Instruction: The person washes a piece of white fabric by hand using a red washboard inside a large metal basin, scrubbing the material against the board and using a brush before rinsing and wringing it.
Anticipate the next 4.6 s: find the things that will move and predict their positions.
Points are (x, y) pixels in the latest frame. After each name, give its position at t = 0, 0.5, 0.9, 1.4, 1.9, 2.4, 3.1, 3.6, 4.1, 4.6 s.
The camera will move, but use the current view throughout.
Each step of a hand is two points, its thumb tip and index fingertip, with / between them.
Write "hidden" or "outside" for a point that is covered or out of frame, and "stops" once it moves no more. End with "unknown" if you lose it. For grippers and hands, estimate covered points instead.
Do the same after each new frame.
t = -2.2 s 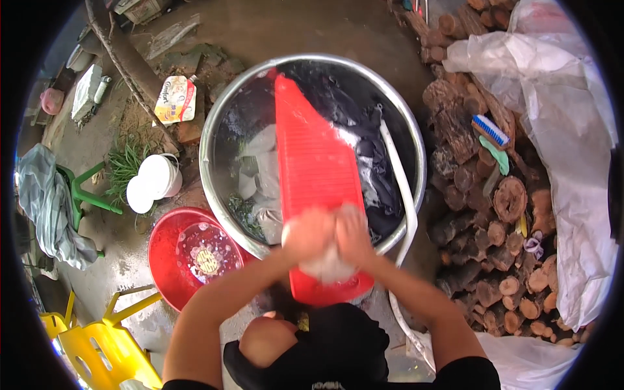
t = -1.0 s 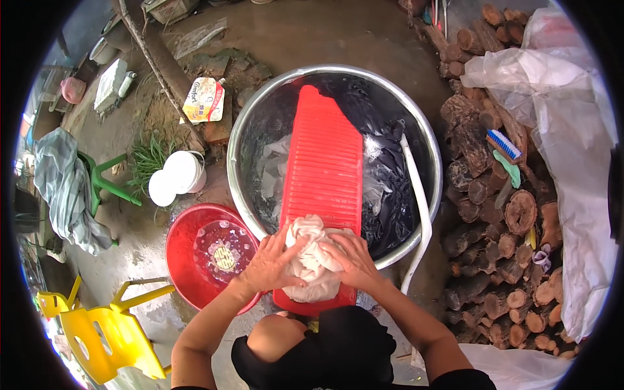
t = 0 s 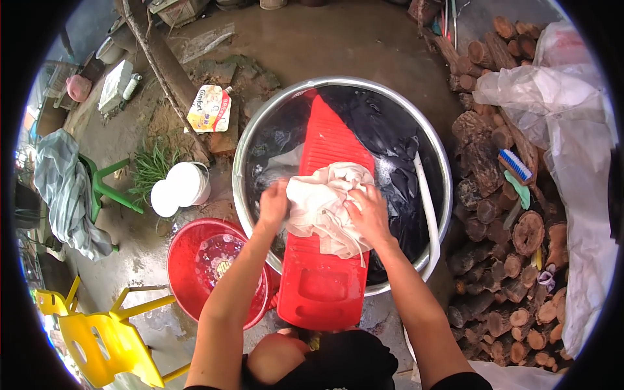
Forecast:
white fabric garment: (329, 207) (337, 221) (339, 218) (338, 232) (348, 241) (350, 245) (346, 268) (340, 270) (361, 224) (336, 255)
left hand: (291, 184)/(291, 180) (331, 232)/(327, 221) (334, 194)/(332, 180) (327, 216)/(322, 200) (347, 229)/(337, 218) (347, 235)/(347, 218) (346, 256)/(346, 244) (342, 257)/(344, 245) (357, 224)/(360, 203) (345, 250)/(345, 243)
right hand: (352, 201)/(356, 192) (340, 252)/(345, 240) (352, 197)/(355, 186) (347, 202)/(348, 193) (358, 225)/(357, 219) (365, 226)/(366, 222) (354, 253)/(356, 245) (354, 251)/(353, 241) (405, 202)/(398, 199) (354, 239)/(353, 231)

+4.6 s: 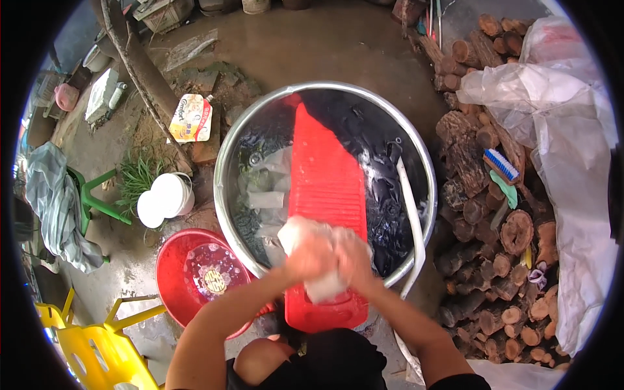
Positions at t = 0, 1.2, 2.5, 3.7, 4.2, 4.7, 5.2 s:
white fabric garment: (322, 261) (335, 249) (339, 218) (321, 230) (296, 238) (311, 224) (319, 246)
left hand: (331, 256)/(331, 250) (336, 227)/(331, 219) (307, 256)/(312, 236) (230, 215)/(233, 213) (218, 235)/(222, 235) (225, 234)/(227, 229) (272, 264)/(264, 249)
right hand: (339, 246)/(338, 237) (347, 228)/(346, 218) (359, 237)/(365, 224) (440, 225)/(437, 208) (355, 203)/(362, 183) (413, 244)/(410, 244) (364, 248)/(369, 223)

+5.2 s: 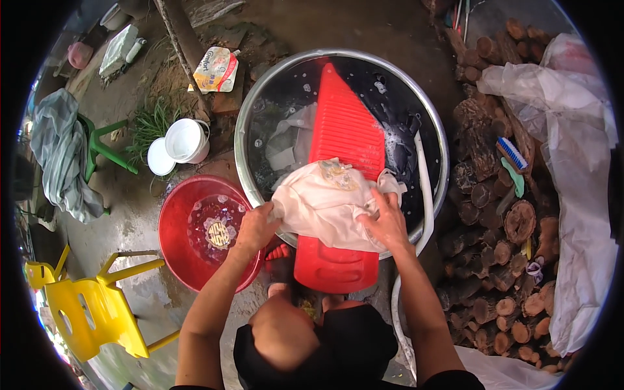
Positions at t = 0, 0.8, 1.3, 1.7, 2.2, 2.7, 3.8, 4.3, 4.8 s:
white fabric garment: (330, 205) (337, 175) (335, 198) (355, 198) (337, 209) (341, 212) (347, 204) (308, 210) (317, 204)
left hand: (280, 219)/(274, 203) (336, 233)/(335, 201) (342, 230)/(336, 225) (315, 156)/(316, 157) (282, 209)/(277, 203) (283, 193)/(282, 197) (293, 157)/(276, 158) (245, 141)/(221, 149) (268, 180)/(259, 171)
right hand: (374, 212)/(381, 187) (362, 236)/(360, 225) (383, 180)/(381, 174) (413, 178)/(409, 168) (388, 242)/(395, 230) (397, 228)/(403, 224) (435, 206)/(434, 208) (391, 208)/(394, 193) (427, 162)/(417, 167)

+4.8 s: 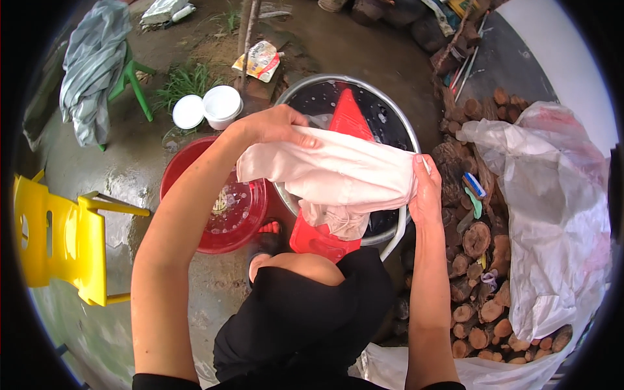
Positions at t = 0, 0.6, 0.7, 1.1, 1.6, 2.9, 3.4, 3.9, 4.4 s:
white fabric garment: (333, 175) (328, 178) (332, 183) (350, 180) (348, 178) (337, 185) (329, 192) (333, 193) (333, 187)
blue and white bristled scrub brush: (474, 185) (474, 185) (474, 185) (474, 185) (466, 175) (351, 174) (342, 161) (328, 170) (343, 177)
left hand: (312, 143)/(300, 138) (323, 160)/(304, 151) (322, 182)/(303, 162) (338, 163)/(338, 155) (305, 183)/(312, 173) (326, 224)/(342, 216) (317, 236)/(330, 230) stops
right hand: (418, 156)/(410, 160) (353, 207)/(363, 197) (346, 211)/(358, 200) (404, 196)/(402, 191) (468, 190)/(476, 183) (356, 183)/(361, 172) (339, 167)/(342, 156) (332, 177)/(328, 164) (346, 172)/(341, 171)

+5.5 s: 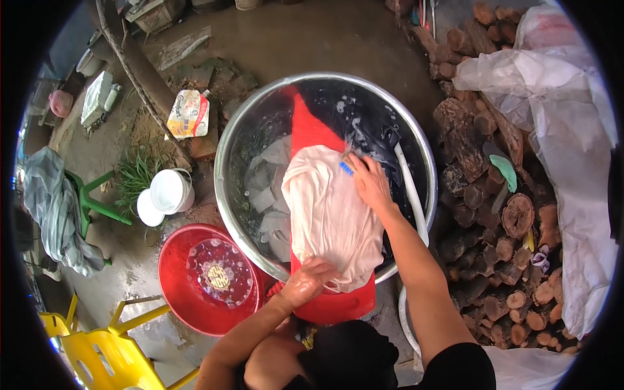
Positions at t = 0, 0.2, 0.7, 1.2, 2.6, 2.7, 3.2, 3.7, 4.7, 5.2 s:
white fabric garment: (331, 216) (318, 219) (324, 219) (325, 219) (324, 216) (330, 215) (319, 214) (325, 216) (321, 234) (342, 234)
blue and white bristled scrub brush: (349, 166) (316, 207) (306, 203) (310, 217) (508, 158) (509, 158) (518, 157) stops
left hand: (321, 283)/(334, 274) (315, 284)/(328, 275) (314, 286)/(329, 274) (318, 283)/(331, 274) (304, 277)/(321, 271) (307, 278)/(324, 272) (268, 234)/(262, 215) (317, 184)/(311, 176) (302, 195)/(287, 183) (364, 262)/(358, 260)
right hand: (347, 180)/(343, 163) (321, 208)/(319, 204) (322, 211)/(305, 199) (323, 223)/(308, 210) (512, 156)/(503, 157) (514, 155)/(504, 156) (474, 182)/(470, 179) (314, 272)/(307, 255) (332, 267)/(327, 259) (333, 218)/(322, 207)

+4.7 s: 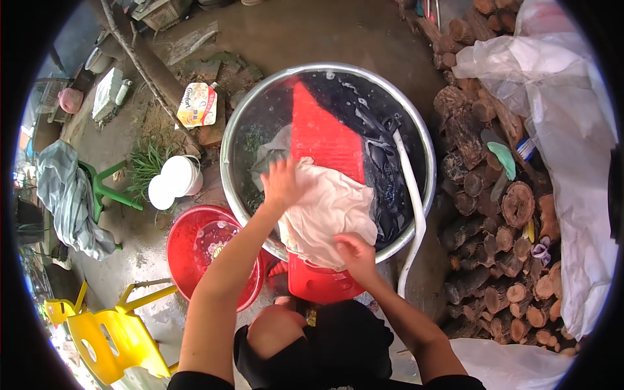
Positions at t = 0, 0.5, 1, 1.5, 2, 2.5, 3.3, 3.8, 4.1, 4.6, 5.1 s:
white fabric garment: (327, 214) (345, 213) (323, 203) (340, 194) (352, 191) (320, 178) (323, 194) (340, 189) (336, 200) (264, 129) (268, 146)
left hand: (310, 176)/(296, 164) (364, 241)/(358, 237) (313, 169)/(302, 172) (351, 170)/(346, 169) (359, 199)/(354, 192) (281, 178)/(266, 163) (277, 159)/(259, 154) (349, 183)/(342, 187) (332, 179)/(324, 180) (280, 193)/(264, 174) (264, 160)/(251, 160)
right hand: (335, 247)/(331, 238) (337, 197)/(327, 186) (338, 177)/(322, 174) (357, 156)/(334, 160) (349, 171)/(334, 170) (359, 201)/(357, 192) (380, 220)/(383, 209) (345, 182)/(330, 173) (346, 183)/(341, 176) (278, 168)/(269, 148) (292, 157)/(295, 153)

